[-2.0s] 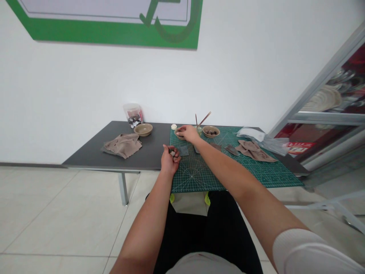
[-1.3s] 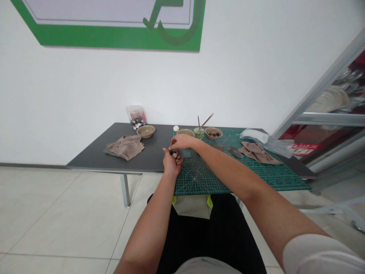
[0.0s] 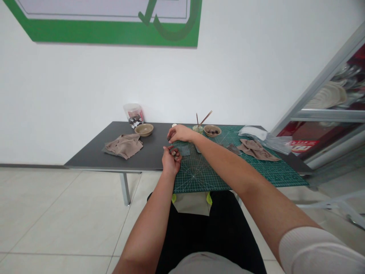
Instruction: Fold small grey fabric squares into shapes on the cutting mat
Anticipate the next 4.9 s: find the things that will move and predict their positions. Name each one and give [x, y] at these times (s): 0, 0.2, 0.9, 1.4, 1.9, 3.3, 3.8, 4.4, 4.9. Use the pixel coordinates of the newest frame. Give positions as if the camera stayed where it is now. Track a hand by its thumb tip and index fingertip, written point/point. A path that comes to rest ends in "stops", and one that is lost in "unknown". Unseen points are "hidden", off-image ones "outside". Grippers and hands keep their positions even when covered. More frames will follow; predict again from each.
right hand: [171, 142]/[168, 139] [180, 131]/[179, 128] [172, 143]/[172, 142] [175, 158]/[170, 158] [175, 156]/[170, 153] [176, 157]/[175, 157] [181, 160]/[178, 157] [180, 137]/[179, 135] [180, 135]/[181, 135]

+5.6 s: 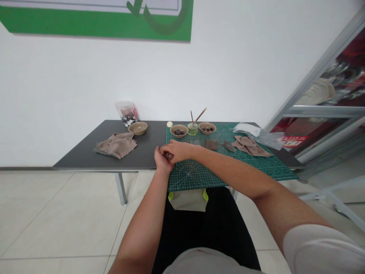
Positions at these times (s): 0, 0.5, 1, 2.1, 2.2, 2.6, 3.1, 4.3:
handful of small dark stones: [168, 155] [169, 149] [172, 140] [177, 131] stops
small pale stone: hidden hidden [169, 147] [169, 145] [169, 146] [169, 146] [171, 148] [180, 151]
left hand: [160, 145]/[166, 147] [162, 145]/[165, 146] [172, 146]/[168, 143] [173, 145]/[168, 142] [172, 145]/[169, 142] [171, 144]/[168, 145] [170, 143]/[168, 145] [180, 146]/[181, 147]
right hand: [170, 160]/[164, 158] [168, 152]/[167, 149] [169, 143]/[169, 142] [173, 133]/[174, 133] [177, 132]/[178, 130] [180, 132]/[181, 132] [173, 139]/[172, 135] [196, 160]/[196, 152]

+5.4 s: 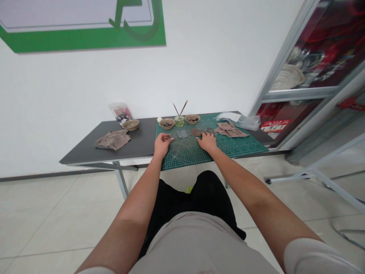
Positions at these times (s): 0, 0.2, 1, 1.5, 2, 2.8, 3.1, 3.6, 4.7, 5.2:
small grey fabric square: [210, 132] [209, 132] [207, 131] [180, 135] stops
left hand: [173, 138]/[169, 136] [174, 139]/[169, 137] [174, 140]/[172, 137] [176, 136]/[174, 134] [175, 137]/[175, 136] [177, 140]/[177, 141] stops
right hand: [197, 138]/[201, 134] [201, 136]/[204, 132] [206, 134]/[207, 133] [178, 138]/[175, 134] [175, 136]/[178, 132] [177, 136]/[178, 137] stops

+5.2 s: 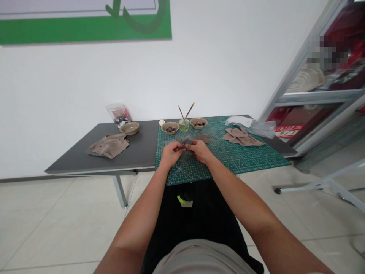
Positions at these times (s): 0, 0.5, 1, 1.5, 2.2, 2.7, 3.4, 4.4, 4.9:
small grey fabric square: [188, 142] [187, 144] [189, 143] [190, 141] [187, 142] [187, 143] [187, 140] [187, 143] [189, 157]
left hand: [184, 150]/[183, 150] [182, 150]/[182, 151] [184, 148]/[182, 147] [182, 146]/[180, 140] [183, 145]/[181, 144] [183, 148]/[182, 145] [184, 149]/[183, 148] [183, 148]/[180, 148] [183, 147]/[181, 143]
right hand: [185, 146]/[183, 145] [184, 147]/[183, 149] [186, 143]/[185, 148] [187, 140]/[188, 139] [186, 144]/[185, 142] [185, 146]/[184, 144] [184, 142]/[185, 145] [183, 145]/[183, 145] [193, 160]/[188, 158]

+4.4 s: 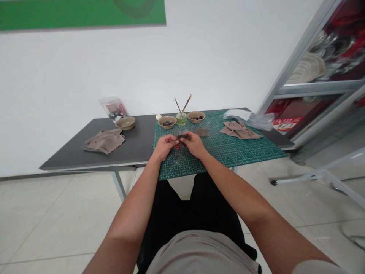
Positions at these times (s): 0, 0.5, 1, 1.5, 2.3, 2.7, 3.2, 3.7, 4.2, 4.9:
small grey fabric square: [184, 137] [186, 151] stops
left hand: [180, 141]/[177, 142] [180, 141]/[177, 137] [184, 150]/[185, 148] [180, 151]/[188, 148] [181, 151]/[187, 147] [180, 151]/[187, 147] [180, 152]/[187, 148] [180, 151]/[187, 148] [180, 151]/[187, 148] [184, 153]/[189, 147]
right hand: [180, 139]/[180, 139] [190, 154]/[185, 151] [185, 147]/[182, 145] [188, 152]/[187, 153] [186, 155]/[186, 151] [188, 157]/[185, 155] [189, 155]/[187, 154] [189, 155]/[186, 153] [187, 156]/[186, 156] [186, 155]/[184, 153]

